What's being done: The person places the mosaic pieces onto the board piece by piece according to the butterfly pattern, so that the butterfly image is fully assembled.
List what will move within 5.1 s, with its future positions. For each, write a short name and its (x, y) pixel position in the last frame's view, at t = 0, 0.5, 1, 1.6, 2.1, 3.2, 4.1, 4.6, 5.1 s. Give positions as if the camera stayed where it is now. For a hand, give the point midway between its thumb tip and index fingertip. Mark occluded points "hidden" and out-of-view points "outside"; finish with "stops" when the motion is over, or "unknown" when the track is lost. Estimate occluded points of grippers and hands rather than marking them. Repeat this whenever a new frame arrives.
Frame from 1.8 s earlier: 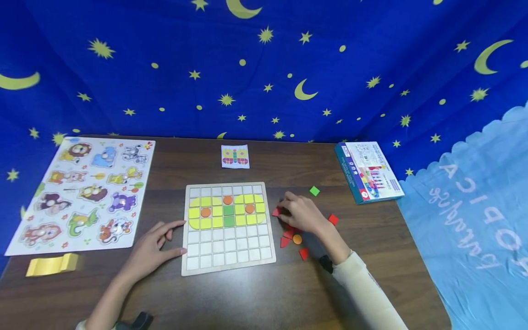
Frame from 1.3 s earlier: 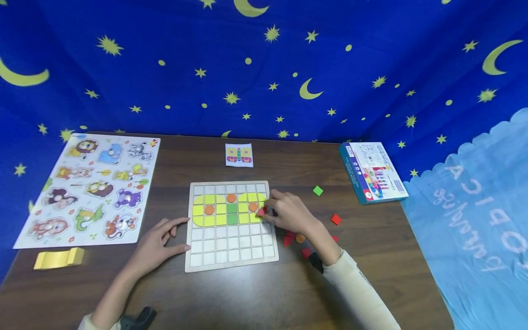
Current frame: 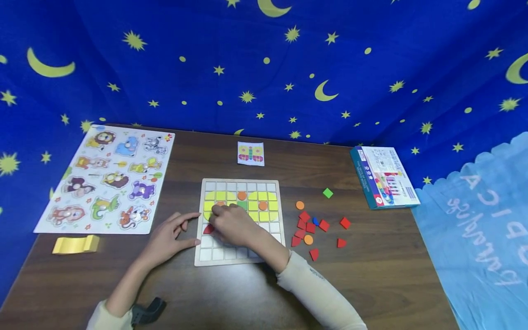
red square tile: (304, 217) (304, 217) (304, 217) (304, 217) (304, 217) (304, 217) (296, 212) (256, 217) (223, 226)
right hand: (211, 227) (210, 226) (210, 227) (204, 233) (225, 223) (304, 217) (296, 215) (255, 218) (222, 227)

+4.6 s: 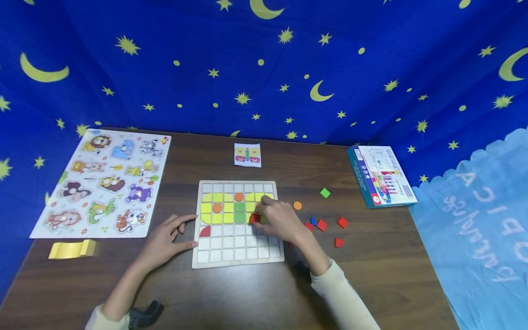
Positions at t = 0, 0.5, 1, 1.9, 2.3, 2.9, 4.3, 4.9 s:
red square tile: (254, 218) (221, 228) (215, 231) stops
red square tile: (309, 225) (309, 225) (309, 225) (309, 225) (309, 225) (307, 226) (235, 230) (228, 229)
right hand: (252, 220) (219, 229) (215, 228) (279, 222) (302, 225) (307, 228) (235, 231) (227, 229)

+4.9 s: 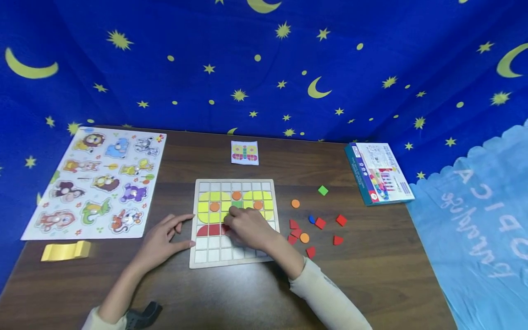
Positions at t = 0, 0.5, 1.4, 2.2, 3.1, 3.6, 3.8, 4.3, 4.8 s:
green square tile: (323, 191) (323, 191) (323, 191) (322, 191) (266, 212) (239, 226) stops
right hand: (224, 228) (239, 225) (319, 192) (321, 193) (264, 214) (237, 229) (236, 230) (238, 228) (270, 215)

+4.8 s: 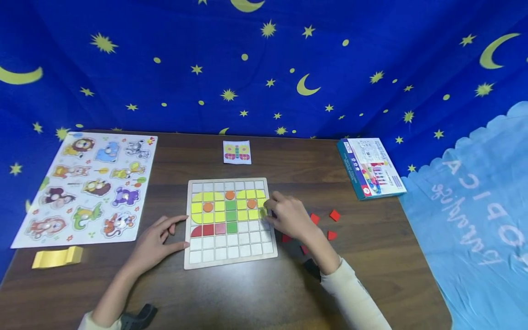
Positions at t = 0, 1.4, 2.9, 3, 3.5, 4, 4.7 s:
red square tile: (314, 218) (315, 218) (244, 225) stops
right hand: (263, 213) (313, 220) (243, 227) (242, 227) (240, 228) (271, 220) (319, 222)

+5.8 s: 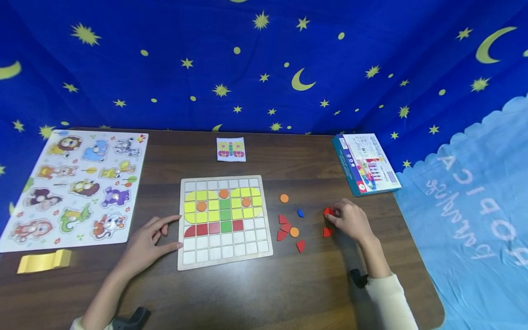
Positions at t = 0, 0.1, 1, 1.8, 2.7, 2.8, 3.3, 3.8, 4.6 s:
red square tile: (328, 213) (323, 212) (260, 221) (248, 223) stops
red quarter-circle tile: (283, 219) (283, 219) (283, 219) (283, 219) (283, 219) (282, 218) (282, 217) (276, 217) (258, 222)
right hand: (327, 214) (323, 214) (258, 224) (246, 226) (283, 218) (281, 219) (279, 220) (272, 218) (255, 224)

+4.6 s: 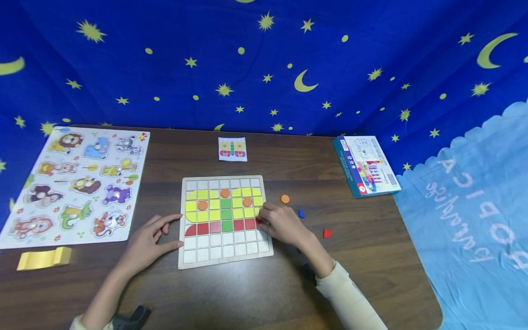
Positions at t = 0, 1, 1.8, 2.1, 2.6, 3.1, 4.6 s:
red quarter-circle tile: (282, 236) (282, 236) (282, 236) (282, 236) (276, 238) (276, 238) (255, 233)
right hand: (256, 224) (281, 221) (280, 236) (279, 237) (274, 237) (274, 237) (252, 235)

